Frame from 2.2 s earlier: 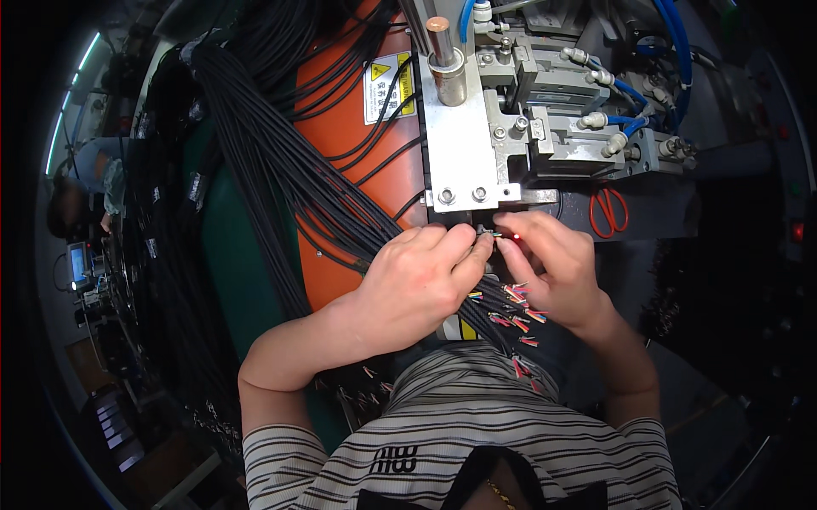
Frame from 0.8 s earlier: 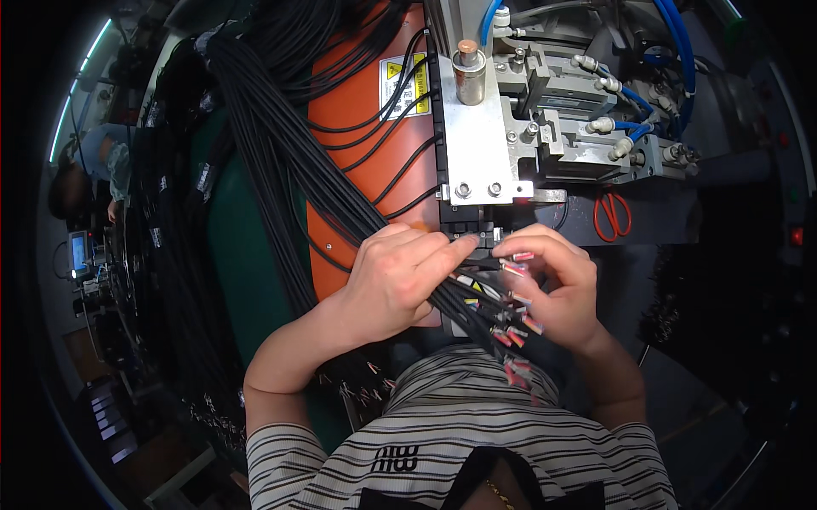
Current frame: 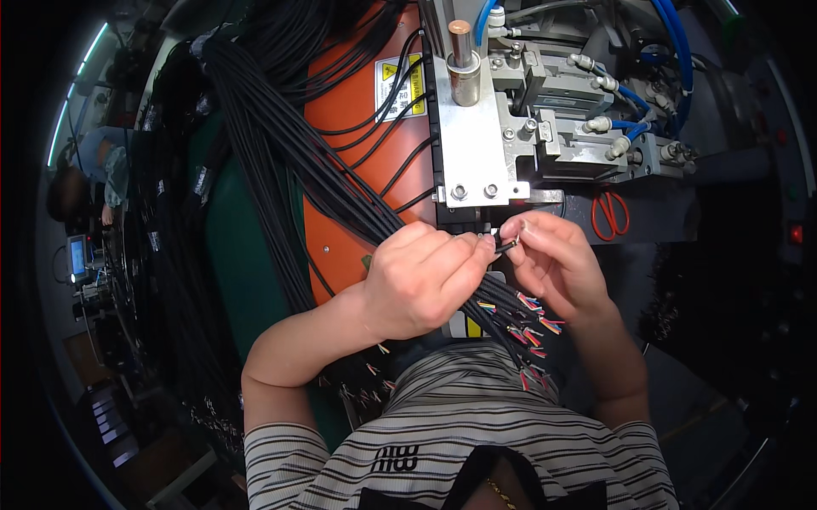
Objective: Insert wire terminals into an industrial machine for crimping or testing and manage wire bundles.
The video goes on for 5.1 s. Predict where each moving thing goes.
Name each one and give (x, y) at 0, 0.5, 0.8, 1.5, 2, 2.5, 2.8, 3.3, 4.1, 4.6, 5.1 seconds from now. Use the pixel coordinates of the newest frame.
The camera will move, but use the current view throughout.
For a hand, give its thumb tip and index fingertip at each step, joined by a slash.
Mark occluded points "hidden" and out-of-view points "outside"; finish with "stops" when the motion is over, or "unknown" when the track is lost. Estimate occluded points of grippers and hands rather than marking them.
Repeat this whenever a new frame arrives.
black cable with colored wire ends: (502, 249) (501, 255) (486, 244) (491, 256) (489, 249) (490, 255) (490, 244) (491, 236) (481, 234) (414, 201) (414, 201)
left hand: (482, 280)/(490, 239) (487, 269)/(493, 247) (483, 258)/(474, 251) (478, 278)/(473, 269) (484, 271)/(474, 256) (485, 281)/(475, 266) (469, 277)/(476, 250) (470, 289)/(487, 234) (440, 266)/(466, 237) (453, 271)/(466, 246) (464, 286)/(471, 249)
right hand: (527, 227)/(503, 230) (514, 246)/(497, 231) (495, 261)/(495, 224) (507, 248)/(497, 241) (506, 249)/(498, 236) (507, 254)/(500, 244) (507, 246)/(509, 242) (508, 241)/(511, 236) (507, 236)/(510, 229) (502, 269)/(493, 250) (511, 246)/(489, 238)

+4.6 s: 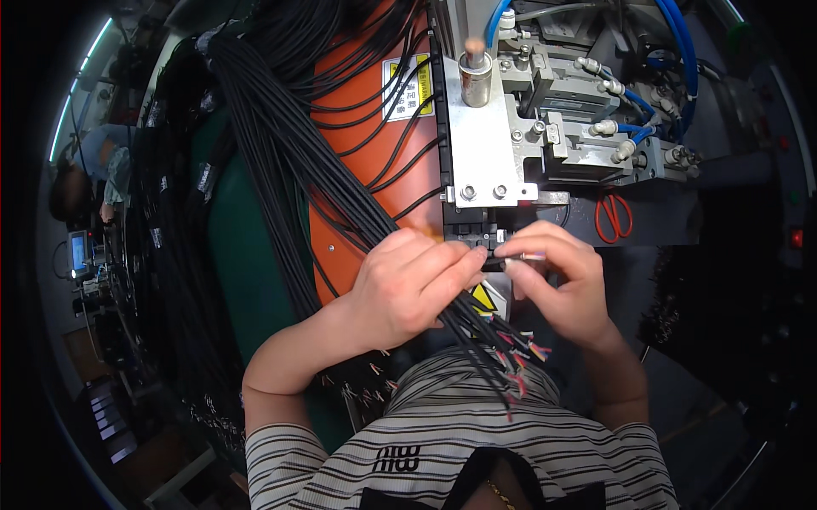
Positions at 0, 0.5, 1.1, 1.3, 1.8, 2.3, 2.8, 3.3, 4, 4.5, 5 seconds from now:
black cable with colored wire ends: (493, 260) (492, 250) (486, 247) (474, 242) (491, 254) (494, 258) (495, 237) (498, 235) (477, 236) (414, 199) (414, 199)
left hand: (458, 271)/(472, 247) (469, 286)/(477, 249) (486, 273)/(471, 263) (481, 267)/(465, 264) (485, 275)/(476, 262) (484, 277)/(469, 274) (474, 278)/(493, 232) (473, 279)/(500, 236) (419, 267)/(444, 237) (460, 288)/(479, 243) (466, 287)/(488, 250)
right hand: (508, 270)/(499, 251) (518, 247)/(495, 239) (492, 258)/(490, 221) (491, 260)/(482, 220) (510, 256)/(491, 237) (506, 256)/(494, 242) (518, 244)/(521, 242) (517, 241)/(519, 237) (515, 241)/(520, 236) (512, 263)/(501, 243) (510, 258)/(502, 230)

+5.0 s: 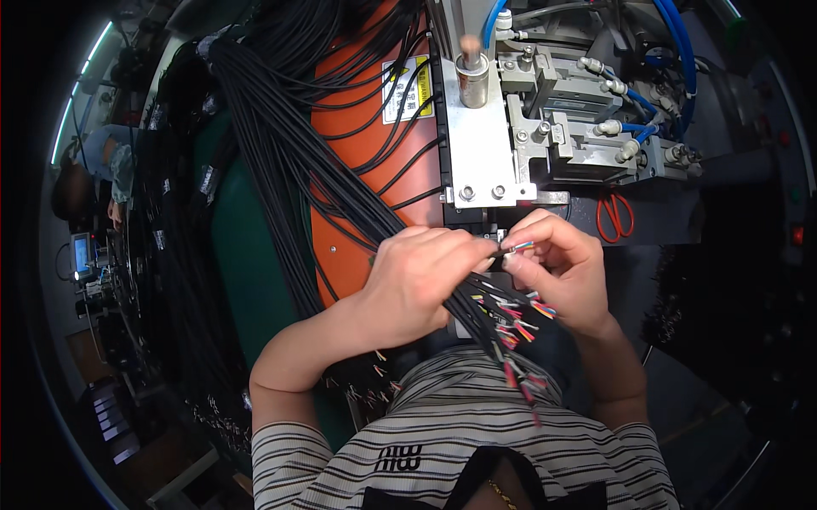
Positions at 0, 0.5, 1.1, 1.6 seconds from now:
bundle of black cables: (332, 187) (330, 193) (331, 180) (318, 177)
black cable with colored wire ends: (499, 254) (491, 259) (494, 251) (480, 261)
left hand: (466, 286)/(487, 249) (477, 279)/(479, 258) (483, 281)/(480, 260) (473, 295)/(472, 266)
right hand: (509, 257)/(501, 230) (513, 258)/(500, 233) (509, 251)/(494, 236) (499, 261)/(489, 251)

